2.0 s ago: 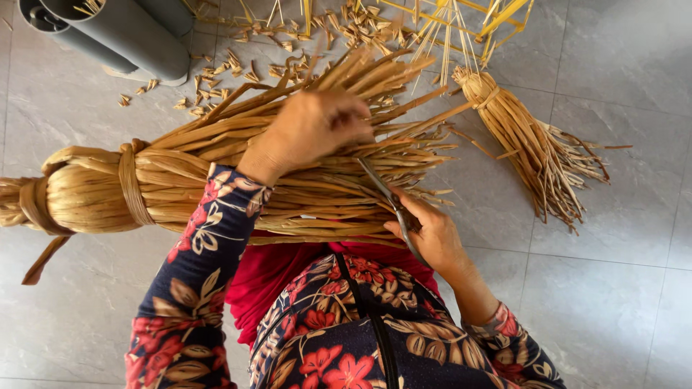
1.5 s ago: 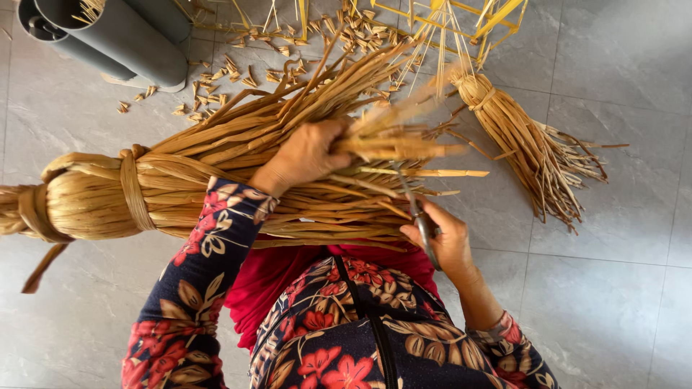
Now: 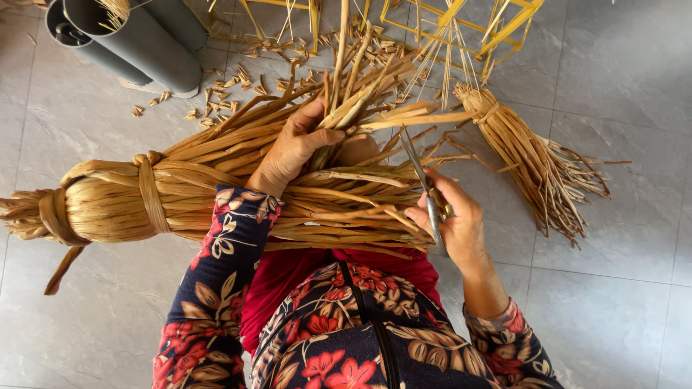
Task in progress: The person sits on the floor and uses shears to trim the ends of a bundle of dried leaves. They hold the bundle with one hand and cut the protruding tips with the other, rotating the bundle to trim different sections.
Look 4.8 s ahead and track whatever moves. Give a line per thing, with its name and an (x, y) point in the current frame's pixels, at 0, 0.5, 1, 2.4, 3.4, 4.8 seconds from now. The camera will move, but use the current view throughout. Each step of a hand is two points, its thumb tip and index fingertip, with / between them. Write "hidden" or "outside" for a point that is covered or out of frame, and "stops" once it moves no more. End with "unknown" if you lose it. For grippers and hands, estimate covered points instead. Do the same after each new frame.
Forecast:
metal shears: (426, 188) (422, 163) (439, 177) (453, 229) (424, 204) (406, 176)
left hand: (341, 138)/(349, 103) (347, 145)/(355, 117) (337, 123)/(346, 102) (371, 146)/(377, 131) (368, 151)/(370, 130) (350, 139)/(362, 131)
right hand: (408, 210)/(426, 170) (402, 185)/(416, 147) (416, 193)/(428, 162) (432, 249)/(438, 203) (410, 225)/(423, 190) (391, 202)/(407, 164)

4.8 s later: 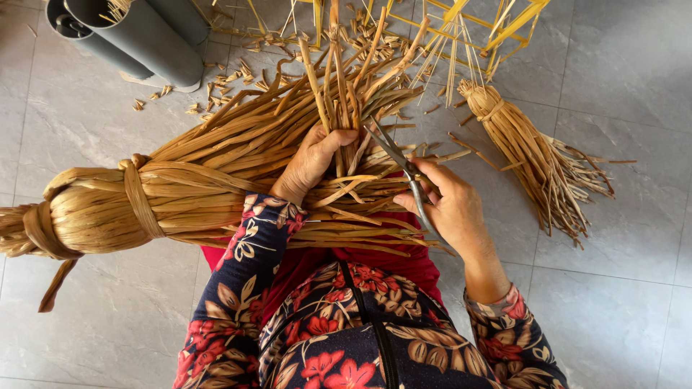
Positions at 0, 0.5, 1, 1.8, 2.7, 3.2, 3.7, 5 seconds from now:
metal shears: (410, 173) (407, 171) (420, 181) (461, 160) (463, 171) (444, 188) (426, 188) (429, 236)
left hand: (353, 133)/(366, 126) (364, 145)/(365, 131) (366, 148)/(366, 135) (372, 158)/(375, 148) (369, 163)/(372, 161) (352, 152)/(368, 143) (356, 151)/(361, 143) (360, 133)/(346, 104)
right hand: (394, 199)/(412, 160) (392, 198)/(410, 160) (405, 201)/(414, 171) (434, 181)/(447, 150) (438, 191)/(445, 143) (431, 216)/(436, 182) (416, 214)/(419, 186) (421, 255)/(420, 221)

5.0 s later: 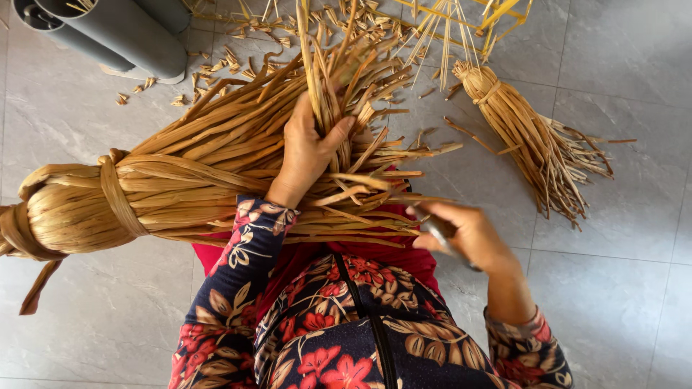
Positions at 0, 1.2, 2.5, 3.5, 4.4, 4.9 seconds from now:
metal shears: (427, 221) (457, 181) (399, 158) (421, 169) (395, 178) (433, 206)
left hand: (351, 115)/(334, 85) (319, 120)/(336, 110) (347, 143)/(350, 112) (346, 137)/(353, 121) (341, 137)/(345, 108) (335, 127)/(339, 106)
right hand: (419, 242)/(417, 206) (435, 203)/(443, 170) (386, 185)/(402, 151) (401, 199)/(413, 160) (385, 200)/(395, 177) (415, 216)/(420, 192)

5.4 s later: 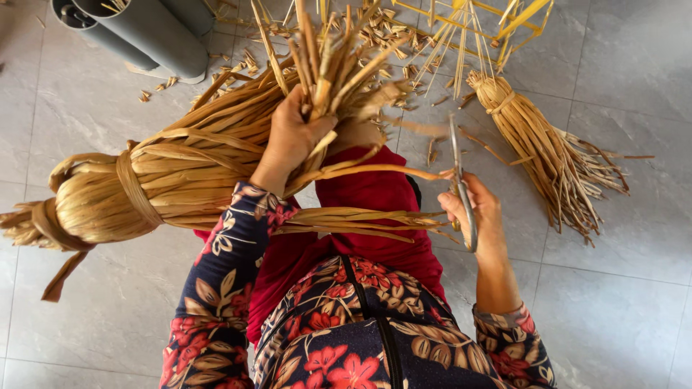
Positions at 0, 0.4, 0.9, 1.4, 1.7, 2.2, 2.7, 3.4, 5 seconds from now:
large tied bundle of dried leaves: (216, 165) (217, 161) (220, 162) (215, 166) (207, 163) (215, 161) (220, 168) (189, 114) (294, 165)
metal shears: (458, 182) (463, 188) (456, 168) (470, 175) (420, 189) (467, 155) (397, 171) (497, 154) hidden
left hand: (338, 115)/(330, 92) (319, 108)/(317, 85) (320, 113)/(319, 90) (297, 105)/(298, 84) (280, 88)/(289, 68) (324, 117)/(314, 84) (208, 34)/outside (116, 158)/(88, 51) (312, 118)/(305, 79)
right hand: (441, 196)/(445, 177) (442, 207)/(451, 180) (434, 189)/(445, 160) (446, 194)/(454, 172) (408, 215)/(418, 185) (436, 167)/(447, 139) (387, 197)/(402, 161) (473, 178)/(489, 145) unknown

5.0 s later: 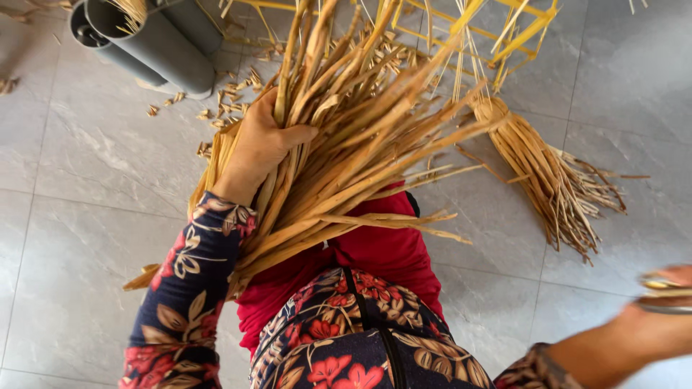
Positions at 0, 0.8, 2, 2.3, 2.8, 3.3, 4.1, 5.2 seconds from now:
large tied bundle of dried leaves: (297, 178) (280, 189) (295, 195) (296, 195) (296, 194) (291, 193) (303, 192) (281, 195)
metal shears: hidden (388, 165) (401, 183) (401, 179) (437, 181) (406, 191) (404, 212) (455, 203)
left hand: (316, 132)/(310, 96) (333, 137)/(322, 93) (351, 153)/(341, 110) (352, 157)/(341, 109) (339, 145)/(334, 106) (377, 202)/(377, 151) (318, 129)/(305, 84) (266, 131)/(256, 79)

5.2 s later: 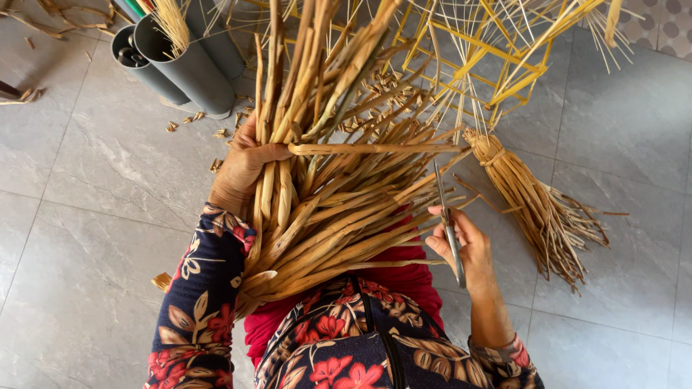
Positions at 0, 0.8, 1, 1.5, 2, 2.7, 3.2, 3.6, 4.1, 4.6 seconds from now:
large tied bundle of dried leaves: (297, 205) (317, 212) (320, 213) (319, 214) (323, 219) (321, 227) (292, 233) (290, 228) (287, 205) (119, 76)
metal shears: (447, 219) (460, 158) (454, 148) (469, 163) (464, 165) (486, 161) (391, 185) (392, 184) (397, 184) (488, 138)
left hand: (289, 150)/(285, 107) (319, 166)/(323, 120) (324, 170)/(328, 124) (315, 170)/(322, 129) (331, 175)/(343, 137) (351, 172)/(326, 121) (242, 333)/(254, 333) (247, 274)/(271, 258) (251, 223)/(264, 205) (70, 144)/(82, 90)
right hand: (425, 239)/(435, 208) (433, 182)/(464, 143) (431, 174)/(459, 139) (445, 176)/(457, 148) (443, 177)/(449, 157) (458, 174)/(468, 155) (385, 203)/(395, 177) (385, 201)/(395, 175) (389, 200)/(397, 175) (463, 174)/(476, 137)

